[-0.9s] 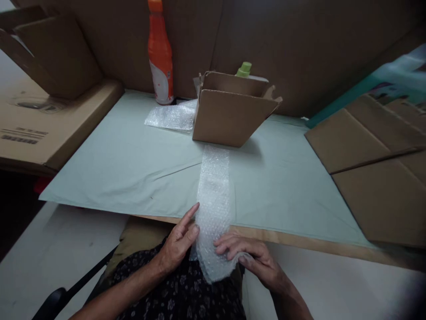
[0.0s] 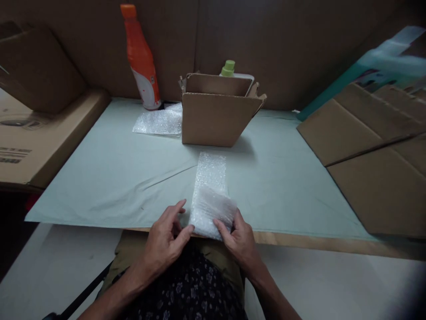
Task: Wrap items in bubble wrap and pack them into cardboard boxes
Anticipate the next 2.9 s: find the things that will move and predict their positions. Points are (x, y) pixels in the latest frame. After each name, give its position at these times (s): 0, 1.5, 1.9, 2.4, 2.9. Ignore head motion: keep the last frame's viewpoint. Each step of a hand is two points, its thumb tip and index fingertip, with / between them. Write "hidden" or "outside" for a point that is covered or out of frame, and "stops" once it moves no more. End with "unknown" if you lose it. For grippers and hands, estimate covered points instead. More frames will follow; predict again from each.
bubble wrap strip: (212, 200) (208, 196) (208, 189) (213, 202) (280, 90)
left hand: (190, 223)/(189, 203) (199, 203)/(200, 187) (192, 194)/(180, 178) (208, 198)/(197, 176) (203, 106)/(212, 101)
right hand: (216, 218)/(219, 201) (219, 212)/(218, 196) (213, 197)/(208, 185) (222, 203)/(213, 192) (291, 83)/(279, 78)

